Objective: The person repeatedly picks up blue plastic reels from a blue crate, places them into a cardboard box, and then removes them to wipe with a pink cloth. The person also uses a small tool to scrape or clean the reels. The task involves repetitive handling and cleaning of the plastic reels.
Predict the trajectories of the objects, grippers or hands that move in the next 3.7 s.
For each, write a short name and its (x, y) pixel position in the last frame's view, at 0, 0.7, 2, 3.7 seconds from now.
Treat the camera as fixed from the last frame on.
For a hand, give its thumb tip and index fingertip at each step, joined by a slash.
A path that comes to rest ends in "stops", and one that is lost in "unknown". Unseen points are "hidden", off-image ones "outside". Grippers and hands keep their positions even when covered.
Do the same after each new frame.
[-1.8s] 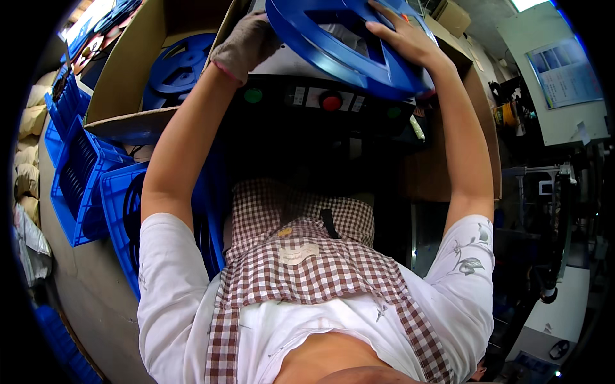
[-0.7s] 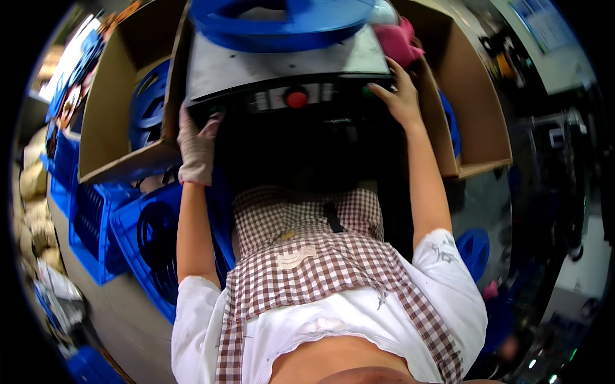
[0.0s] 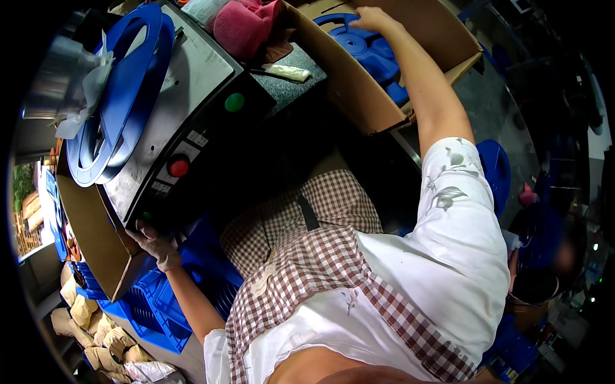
blue plastic reel half: (360, 50) (373, 4) (405, 80) (469, 117)
right hand: (347, 27)/(355, 16) (384, 18)/outside (398, 104)/(365, 87) (430, 144)/(435, 119)

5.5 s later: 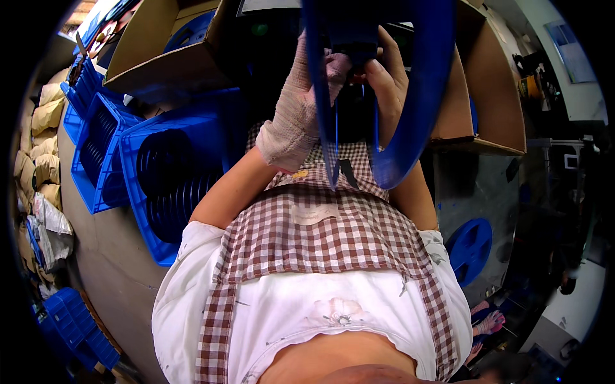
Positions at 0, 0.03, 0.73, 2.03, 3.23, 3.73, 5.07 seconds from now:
blue plastic reel half: (413, 82) (421, 80) (423, 68) (376, 58) outside outside outside
blue plastic reel half: (322, 86) (330, 86) (352, 81) (304, 81) outside stops
blue plastic reel half: (474, 115) (474, 115) (474, 115) (474, 115) (474, 115) (474, 115) (516, 75)
left hand: (341, 64)/(329, 20) (341, 66)/(328, 21) (341, 76)/(312, 26) (340, 73)/(325, 31) outside (248, 47)/(233, 27) (227, 25)/(201, 7)
right hand: (368, 62)/(372, 26) (370, 62)/(374, 25) (363, 64)/(368, 27) (355, 69)/(367, 22) outside (403, 53)/(417, 39) (517, 84)/(525, 86)

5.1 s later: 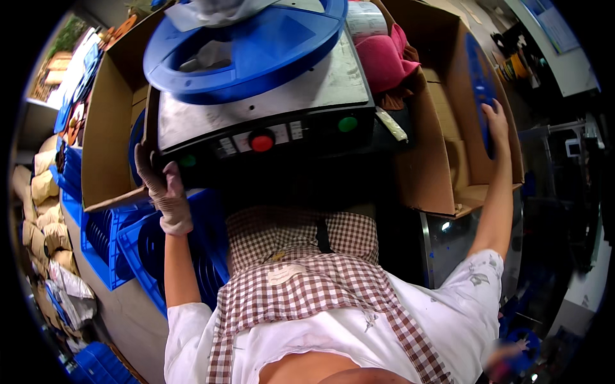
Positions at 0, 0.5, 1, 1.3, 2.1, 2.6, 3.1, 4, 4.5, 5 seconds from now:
blue plastic reel half: (245, 40) (237, 55) (135, 268) (161, 250) hidden hidden hidden hidden hidden hidden
blue plastic reel half: (248, 58) (242, 69) (134, 273) (161, 256) hidden hidden hidden hidden hidden hidden
blue plastic reel half: (481, 94) (496, 175) (426, 158) (406, 169) (437, 163) (490, 240) (511, 256) (287, 220) (336, 226) (351, 217)
blue plastic reel half: (137, 144) (137, 144) (137, 144) (137, 144) (137, 144) (152, 105) (124, 100) (192, 187) (257, 191) (293, 190)
left hand: (168, 164)/(139, 147) (187, 73)/(193, 60) (94, 242)/(97, 236) (137, 232)/(136, 228) (115, 195)/(111, 184) (173, 82)/(168, 71) (122, 83)/(124, 87) (244, 204)/(205, 154) (269, 210)/(253, 159) (272, 208)/(252, 158)
right hand: (484, 103)/(494, 98) (491, 197)/(471, 170) (446, 181)/(417, 156) (433, 192)/(401, 158) (449, 199)/(419, 163) (474, 271)/(464, 238) (492, 287)/(484, 250) (274, 201)/(274, 143) (290, 202)/(293, 144) (293, 199)/(292, 143)

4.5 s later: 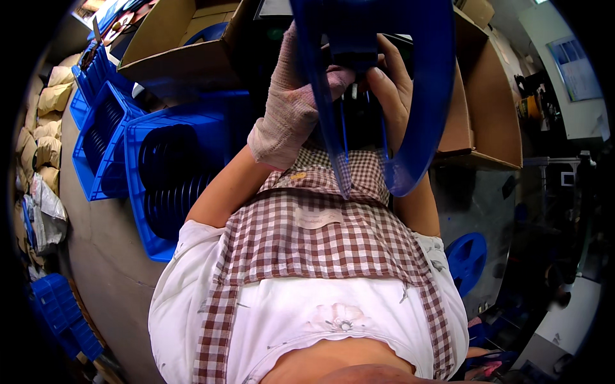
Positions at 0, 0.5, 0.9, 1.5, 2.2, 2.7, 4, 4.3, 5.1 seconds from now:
blue plastic reel half: (421, 86) (437, 77) (420, 79) (337, 64) outside outside outside stops
blue plastic reel half: (319, 91) (358, 89) (338, 88) (321, 77) outside outside outside stops
left hand: (345, 76)/(335, 33) (348, 76)/(336, 30) (348, 75)/(335, 29) (346, 88)/(349, 68) outside (264, 3)/outside (246, 43)/(241, 36) (244, 43)/(245, 36) (227, 53)/(229, 47)
right hand: (368, 71)/(372, 32) (371, 73)/(370, 34) (364, 78)/(370, 36) (374, 84)/(383, 31) outside outside (414, 60)/(423, 55) (463, 57)/(468, 49) (471, 83)/(473, 81)

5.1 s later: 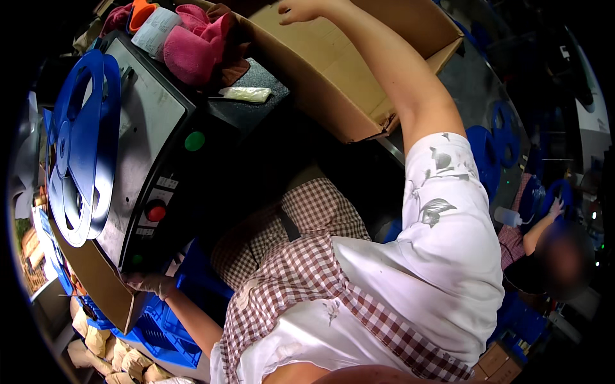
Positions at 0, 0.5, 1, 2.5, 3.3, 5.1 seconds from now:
blue plastic reel half: (77, 144) (77, 144) (81, 245) (222, 349) (226, 344) hidden
blue plastic reel half: (96, 149) (96, 149) (89, 239) (227, 341) (231, 343) hidden
left hand: (127, 269)/(122, 256) (103, 237)/(69, 231) (74, 298)/(65, 294) (218, 376)/(216, 365) (187, 349)/(185, 344) (239, 266)/(241, 256)
right hand: (285, 23)/(286, 15) (280, 34)/(265, 22) (363, 149)/(340, 122) (218, 342)/(208, 339) (248, 285)/(240, 281) (343, 128)/(343, 116)

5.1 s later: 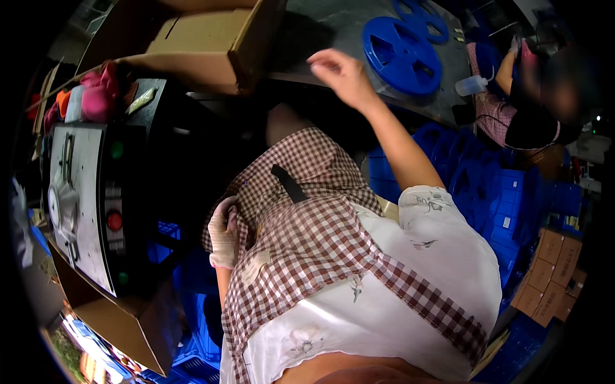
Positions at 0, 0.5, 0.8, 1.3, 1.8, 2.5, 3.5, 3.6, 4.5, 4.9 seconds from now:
blue plastic reel halves stack: (402, 56) (385, 54) (374, 49) outside (174, 35) (174, 105) (165, 150) (164, 162) (133, 47) (159, 70)
left hand: (230, 219)/(231, 209) (250, 235)/(251, 226) (254, 231)/(253, 221) (262, 195)/(264, 185) (144, 166)/(158, 128) (153, 178)/(156, 149) (159, 199)/(169, 168) (161, 201)/(174, 169) (219, 230)/(222, 213) (198, 200)/(198, 187)
right hand: (310, 81)/(310, 72) (361, 93)/(367, 77) (350, 63)/(357, 56) outside outside (449, 23)/(405, 43) (444, 97)/(358, 82) (444, 162)/(337, 119) (146, 63)/(146, 58) (171, 102)/(165, 101)

